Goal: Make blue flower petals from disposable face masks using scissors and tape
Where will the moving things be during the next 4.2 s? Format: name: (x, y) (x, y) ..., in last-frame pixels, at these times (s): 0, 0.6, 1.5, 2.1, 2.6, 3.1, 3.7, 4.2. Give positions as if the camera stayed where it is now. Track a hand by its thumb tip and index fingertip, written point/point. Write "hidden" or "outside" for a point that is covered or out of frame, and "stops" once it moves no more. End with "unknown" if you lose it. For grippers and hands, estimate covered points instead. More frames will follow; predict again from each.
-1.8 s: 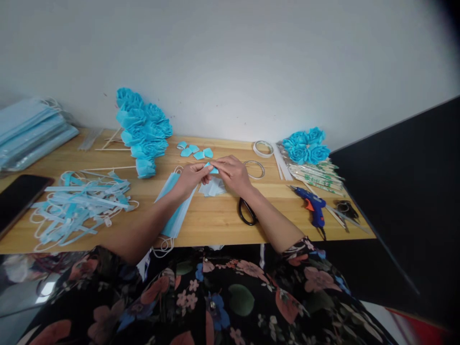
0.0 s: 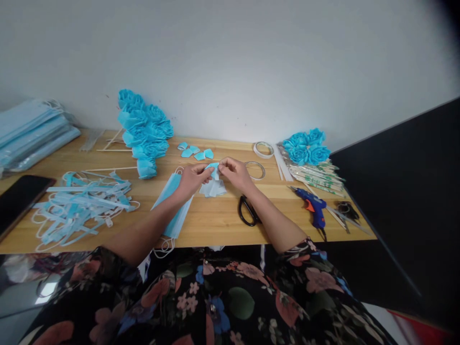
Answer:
right hand: (218, 166)/(220, 170) (217, 171)/(209, 164) (213, 170)/(216, 172) (213, 170)/(218, 171) (216, 165)/(215, 168) (216, 168)/(219, 171) (218, 165)/(221, 168) (228, 155)/(227, 160)

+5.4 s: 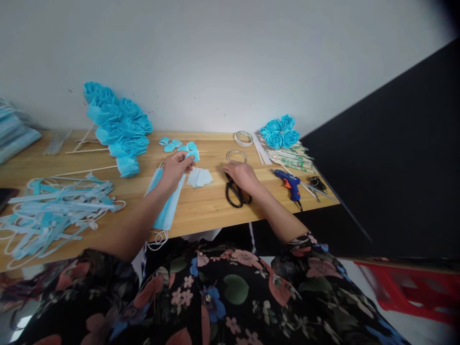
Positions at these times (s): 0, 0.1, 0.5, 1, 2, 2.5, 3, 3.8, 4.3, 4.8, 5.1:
small blue mask-fabric petal: (193, 156) (193, 156) (193, 157) (194, 156) (197, 159) (198, 158) (198, 159) (198, 160) (198, 160) (200, 162) (201, 165)
small piece of white tape: hidden hidden hidden (222, 168) (220, 168) (219, 168) (219, 169) (221, 166) (223, 159) (206, 159) (206, 161)
left hand: (195, 156)/(192, 161) (195, 156)/(192, 161) (194, 156)/(192, 161) (194, 157)/(192, 162) (198, 159)/(195, 164) (200, 159)/(196, 164) (199, 160)/(196, 164) (200, 160)/(197, 165) (200, 160)/(197, 166) (203, 163)/(197, 168) (205, 164)/(199, 171)
right hand: (224, 169)/(224, 174) (224, 169)/(223, 174) (224, 168)/(222, 171) (226, 167)/(224, 171) (222, 169)/(219, 170) (222, 168)/(219, 170) (222, 168)/(218, 168) (223, 166)/(223, 169) (226, 158)/(223, 160) (209, 159)/(203, 159) (209, 161)/(202, 162)

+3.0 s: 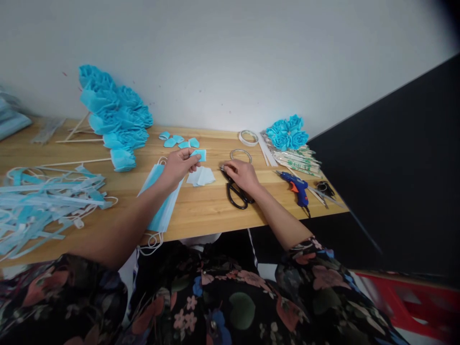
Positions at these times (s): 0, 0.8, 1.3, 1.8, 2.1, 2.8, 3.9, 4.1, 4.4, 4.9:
small piece of white tape: (222, 168) (224, 165) (227, 157) (210, 155) (209, 157) hidden (202, 154) hidden hidden hidden
right hand: (225, 167)/(221, 167) (226, 165)/(226, 168) (231, 156)/(228, 158) (212, 156)/(206, 155) (212, 158)/(205, 158) (210, 159)/(203, 159) (211, 160)/(202, 154) (210, 159)/(205, 147) stops

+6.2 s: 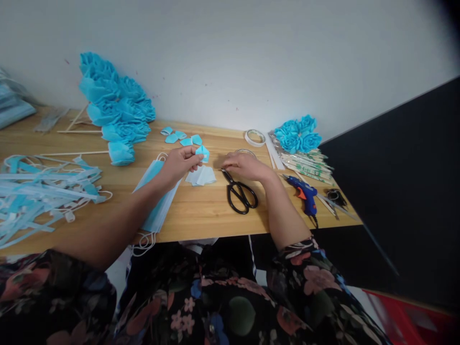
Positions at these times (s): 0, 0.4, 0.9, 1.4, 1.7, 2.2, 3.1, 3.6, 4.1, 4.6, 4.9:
right hand: (226, 168)/(220, 172) (225, 168)/(221, 171) (226, 166)/(224, 170) (219, 153)/(219, 153) (214, 156)/(214, 157) (213, 156)/(212, 158) (211, 158)/(209, 160) (220, 146)/(220, 129) (212, 158)/(208, 137) (217, 151)/(212, 145) (212, 154)/(207, 155)

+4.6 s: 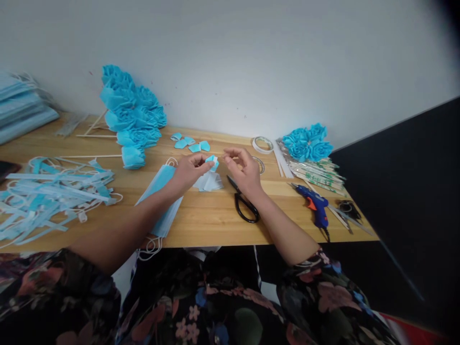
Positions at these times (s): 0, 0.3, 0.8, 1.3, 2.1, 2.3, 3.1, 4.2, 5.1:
right hand: (225, 158)/(220, 151) (220, 161)/(215, 161) (219, 162)/(217, 154) (225, 156)/(225, 146) (222, 158)/(217, 155) (218, 163)/(224, 169) (216, 166)/(222, 171) (217, 163)/(218, 163) (218, 163)/(214, 161)

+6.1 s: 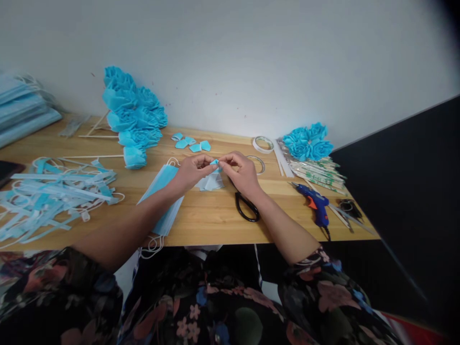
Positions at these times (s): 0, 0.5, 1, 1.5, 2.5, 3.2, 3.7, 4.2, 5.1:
small blue mask-fabric petal: (215, 164) (215, 160) (218, 159) (220, 161) (207, 144) (197, 143) stops
left hand: (219, 167)/(216, 167) (215, 164)/(211, 167) (215, 160)/(210, 167) (216, 166)/(211, 170) (203, 151)/(198, 157) (187, 144)/(185, 139) (201, 153)/(202, 148) (211, 155)/(214, 162) (193, 157)/(191, 151)
right hand: (220, 162)/(218, 165) (225, 155)/(221, 145) (222, 162)/(218, 146) (219, 164)/(216, 148) (225, 158)/(221, 162) (223, 163)/(221, 168) (208, 188)/(205, 181) (215, 171)/(213, 176) (217, 170)/(218, 178)

